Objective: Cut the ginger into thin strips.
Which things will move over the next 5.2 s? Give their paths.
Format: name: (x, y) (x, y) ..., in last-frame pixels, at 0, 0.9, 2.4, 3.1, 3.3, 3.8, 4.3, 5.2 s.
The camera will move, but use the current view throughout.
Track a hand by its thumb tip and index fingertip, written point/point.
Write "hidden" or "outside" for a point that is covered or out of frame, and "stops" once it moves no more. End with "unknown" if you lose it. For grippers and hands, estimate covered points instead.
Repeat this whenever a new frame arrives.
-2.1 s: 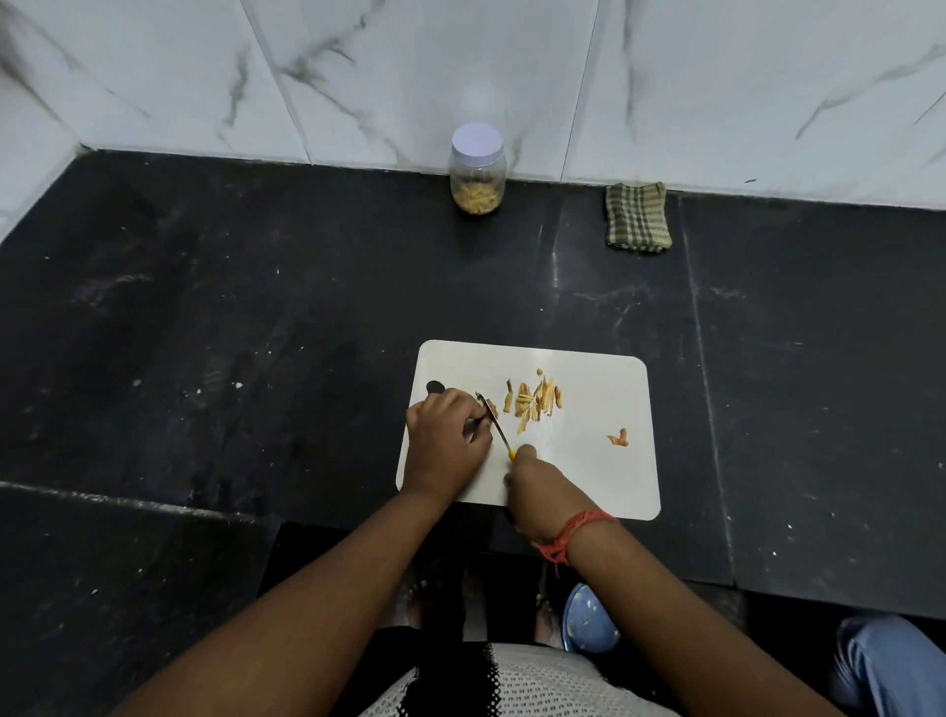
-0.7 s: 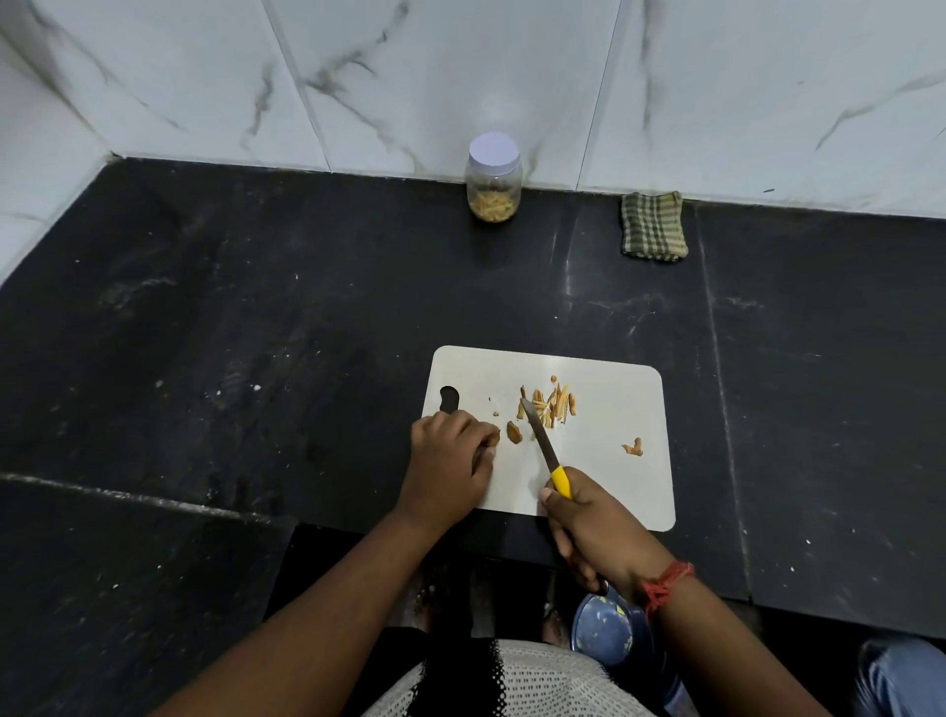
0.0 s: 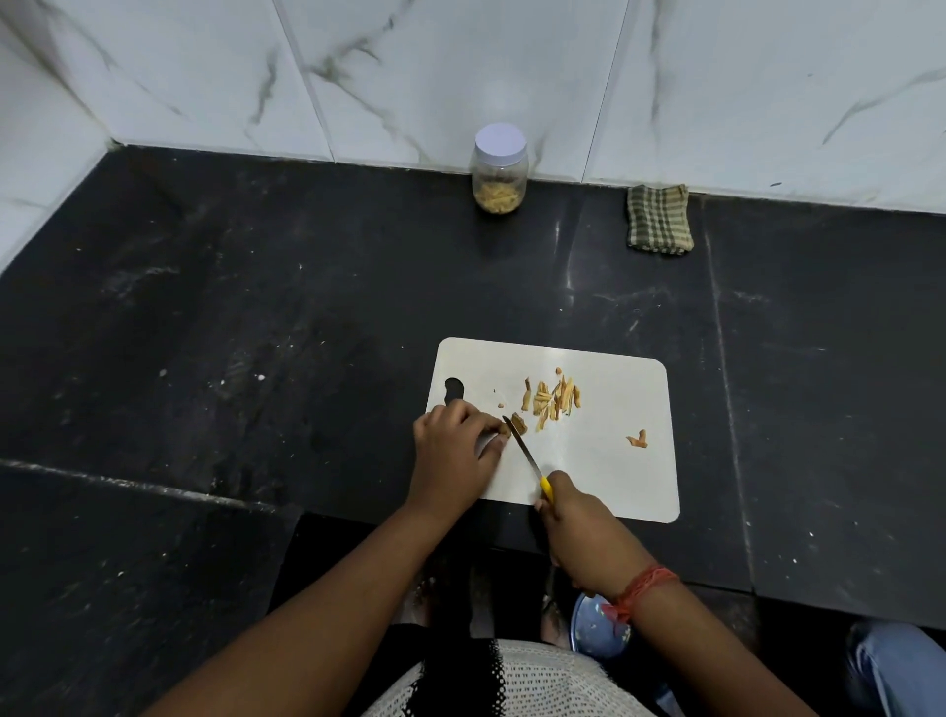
yellow-handled knife: (534, 464) (528, 458) (528, 456) (522, 452) (520, 450) (524, 453) (548, 481) (520, 448)
right hand: (541, 499)/(546, 498) (554, 508)/(545, 493) (541, 495)/(541, 492) (545, 497)/(539, 489) (535, 493)/(540, 494) (536, 495)/(546, 495) (546, 522)/(562, 539) (532, 490)/(537, 488)

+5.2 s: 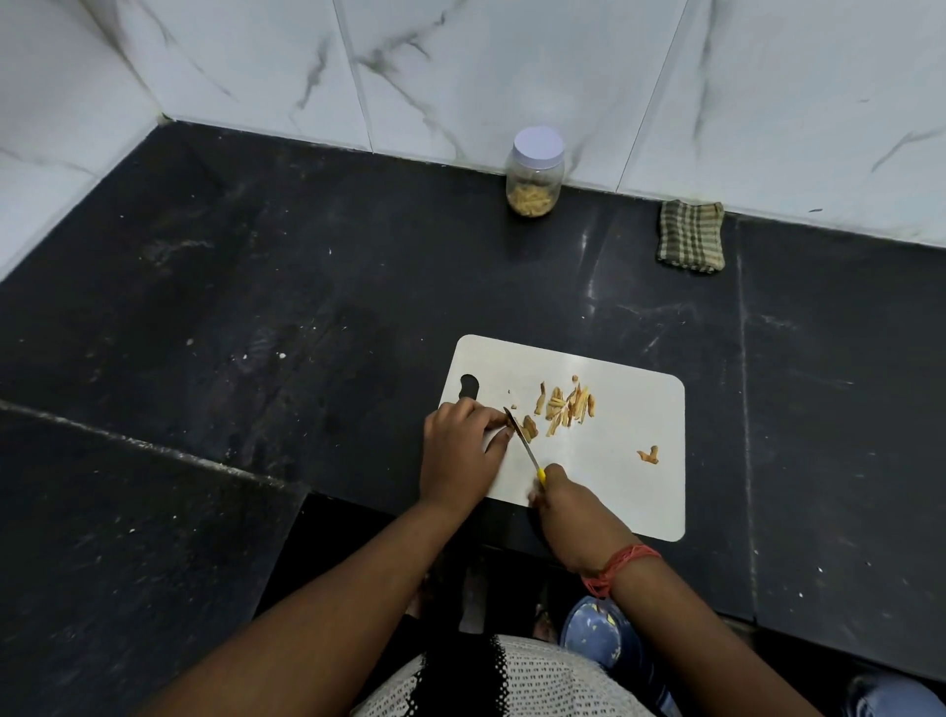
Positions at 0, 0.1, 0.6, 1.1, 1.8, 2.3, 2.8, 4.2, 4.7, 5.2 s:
yellow-handled knife: (529, 451) (528, 451) (526, 448) (539, 477) (560, 473) (544, 447) (548, 454) (511, 455) stops
left hand: (507, 429)/(502, 419) (506, 429)/(501, 419) (505, 431)/(499, 422) (501, 427)/(498, 420) (498, 423)/(491, 425) (497, 427)/(498, 424) (494, 428)/(494, 420) (489, 460)/(493, 429) stops
right hand: (538, 494)/(542, 492) (537, 494)/(542, 491) (534, 492)/(540, 493) (544, 526)/(553, 527) (554, 506)/(570, 535) (536, 477)/(547, 501) (538, 486)/(549, 507) (524, 510)/(520, 495) (525, 500)/(524, 499) (524, 510)/(521, 508)

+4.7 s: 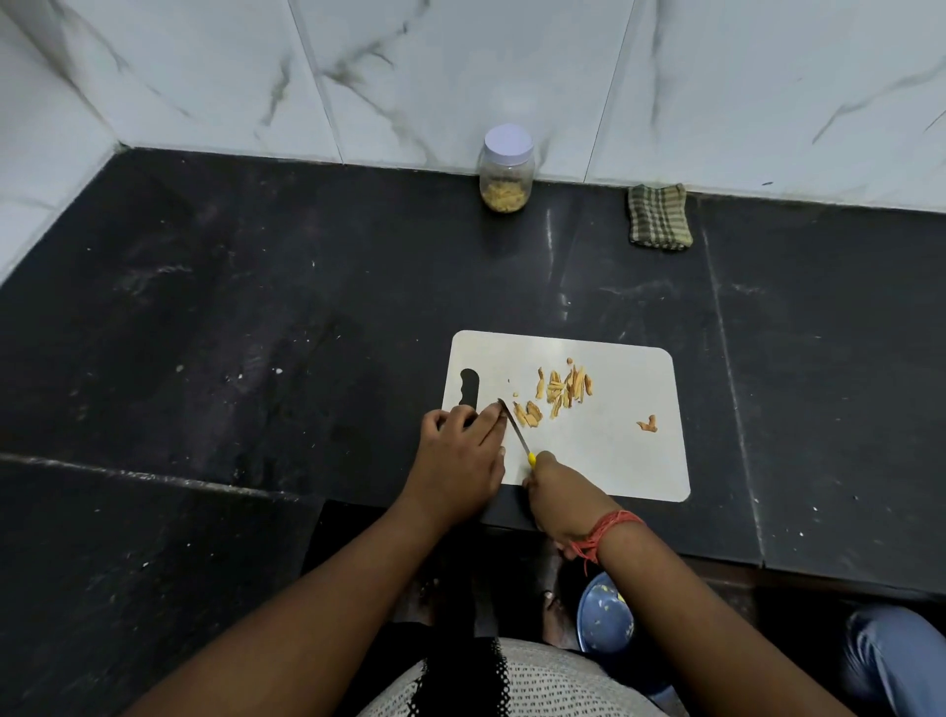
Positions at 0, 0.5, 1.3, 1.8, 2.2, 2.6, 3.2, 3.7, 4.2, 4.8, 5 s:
yellow-handled knife: (522, 439) (523, 443) (524, 441) (522, 442) (518, 441) (526, 444) (523, 451) (526, 452) (528, 468) (557, 437) (564, 434)
left hand: (498, 450)/(498, 416) (496, 452)/(499, 419) (491, 453)/(503, 417) (487, 445)/(506, 412) (488, 446)/(506, 414) (487, 446)/(507, 412) (488, 446)/(509, 410) (488, 447)/(510, 411) (488, 446)/(508, 409) (514, 414)/(510, 404) (512, 403)/(506, 400)
right hand: (539, 481)/(538, 480) (540, 490)/(537, 489) (535, 483)/(536, 484) (534, 490)/(531, 488) (525, 487)/(521, 488) (531, 486)/(532, 490) (525, 498)/(528, 496) (523, 495)/(525, 496) (531, 514)/(533, 509) (549, 476)/(554, 491) (556, 470)/(564, 486)

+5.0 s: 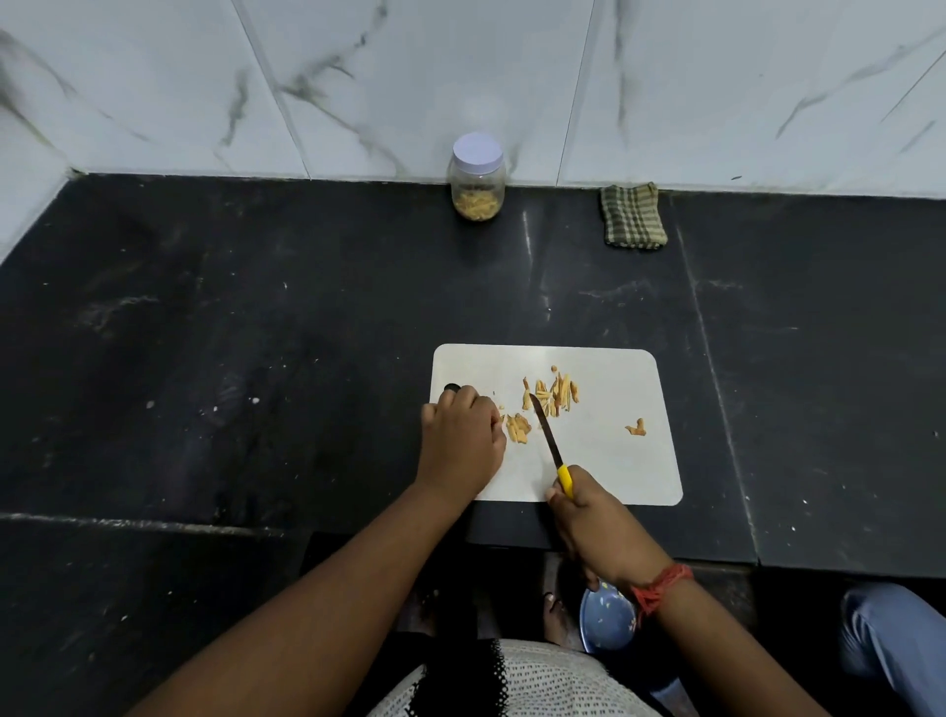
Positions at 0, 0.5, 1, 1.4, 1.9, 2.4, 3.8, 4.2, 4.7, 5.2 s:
yellow-handled knife: (553, 448) (539, 441) (531, 442) (528, 439) (529, 437) (548, 431) (524, 470) stops
left hand: (498, 417)/(492, 414) (485, 411)/(488, 404) (488, 421)/(484, 411) (485, 414)/(476, 415) (491, 428)/(487, 425) (513, 434)/(501, 426) (489, 456)/(490, 438) (489, 467)/(494, 438) stops
right hand: (547, 485)/(556, 501) (538, 474)/(551, 489) (530, 477)/(541, 487) (527, 471)/(540, 484) (526, 470)/(540, 482) (544, 461)/(554, 474) (531, 505)/(538, 510) (535, 509)/(538, 508) (539, 498)/(543, 502) (550, 509)/(548, 507)

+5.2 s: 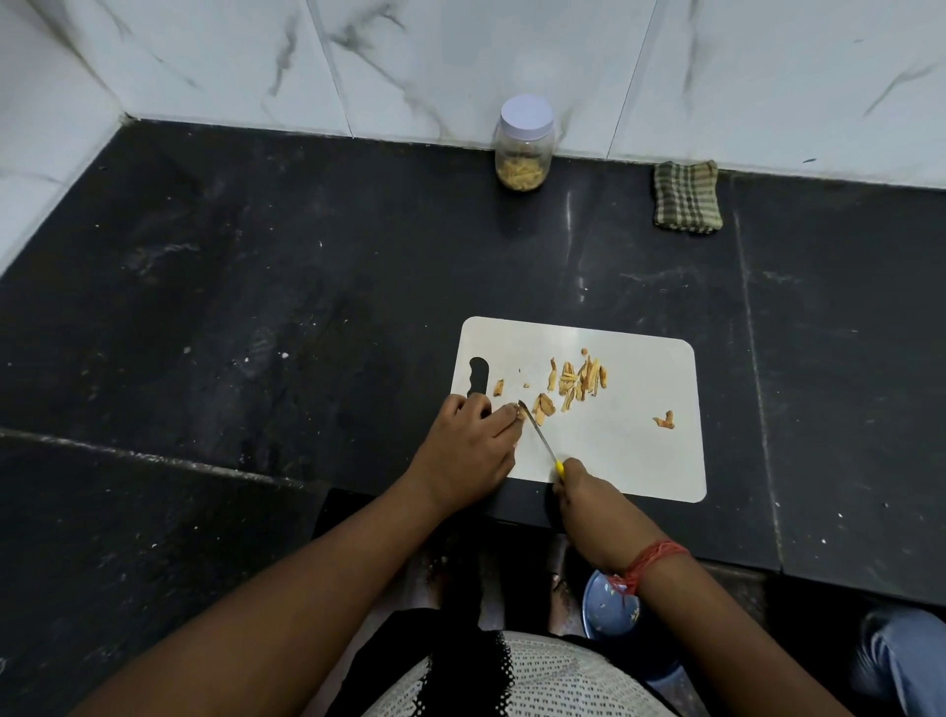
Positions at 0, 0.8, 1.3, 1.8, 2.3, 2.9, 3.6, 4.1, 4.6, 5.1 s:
yellow-handled knife: (545, 444) (548, 440) (546, 440) (549, 443) (548, 446) (558, 462) (559, 460) (569, 475) (598, 452) (620, 439)
ginger piece: (520, 412) (525, 409) (524, 409) (526, 411) (525, 412) (526, 416) (529, 413) (529, 416) (532, 425) (546, 410)
left hand: (510, 443)/(513, 419) (506, 446)/(518, 422) (507, 446)/(518, 419) (507, 447)/(518, 421) (509, 445)/(517, 421) (506, 445)/(518, 419) (504, 450)/(523, 417) (508, 449)/(522, 418) (520, 444)/(529, 426) (539, 407)/(543, 405)
right hand: (566, 491)/(564, 489) (561, 482)/(564, 482) (561, 479)/(563, 479) (567, 488)/(566, 486) (564, 492)/(563, 490) (576, 512)/(572, 508) (569, 500)/(572, 502) (578, 517)/(584, 522) (590, 489)/(603, 515) (612, 468)/(621, 490)

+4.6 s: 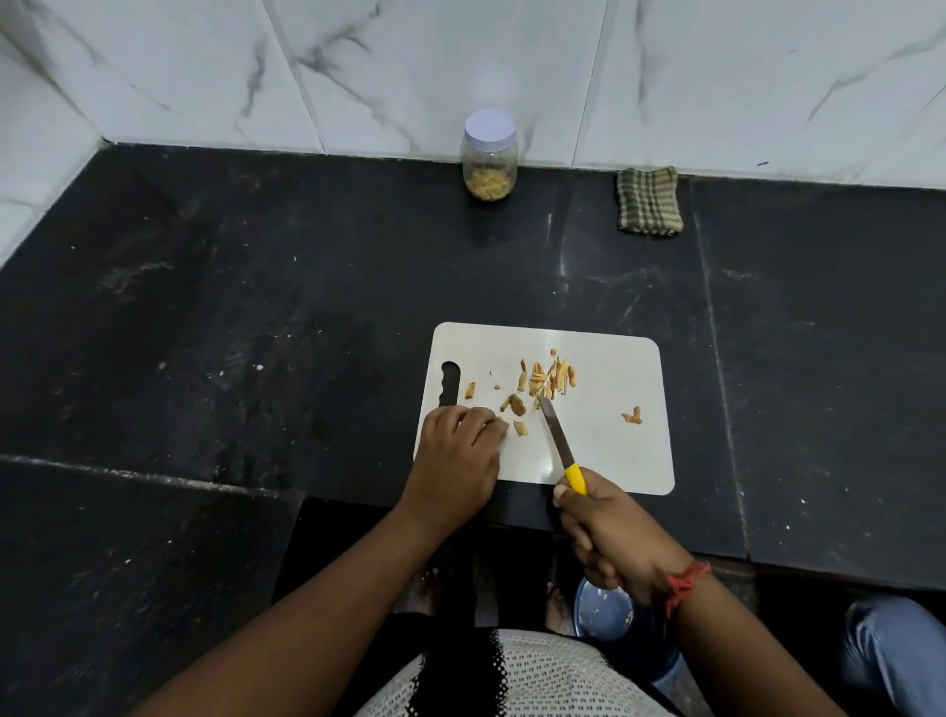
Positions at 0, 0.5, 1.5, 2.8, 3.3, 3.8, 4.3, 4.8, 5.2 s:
yellow-handled knife: (563, 448) (585, 435) (565, 411) (553, 436) (539, 459) (579, 420) (564, 447) (549, 465) (553, 467)
ginger piece: (503, 426) (516, 411) (498, 421) (498, 421) (499, 423) hidden hidden hidden hidden
left hand: (491, 445)/(500, 427) (509, 409)/(513, 406) (494, 430)/(488, 428) (485, 427)/(486, 426) (494, 426)/(489, 426) (539, 370)/(538, 375) (504, 429)/(504, 424) (515, 430)/(511, 417) (513, 419)/(510, 416)
right hand: (556, 484)/(569, 510) (578, 464)/(588, 485) (560, 443)/(572, 472) (552, 467)/(563, 480) (545, 491)/(547, 490) (574, 452)/(583, 475) (563, 482)/(567, 493) (552, 499)/(558, 506) (557, 499)/(561, 503)

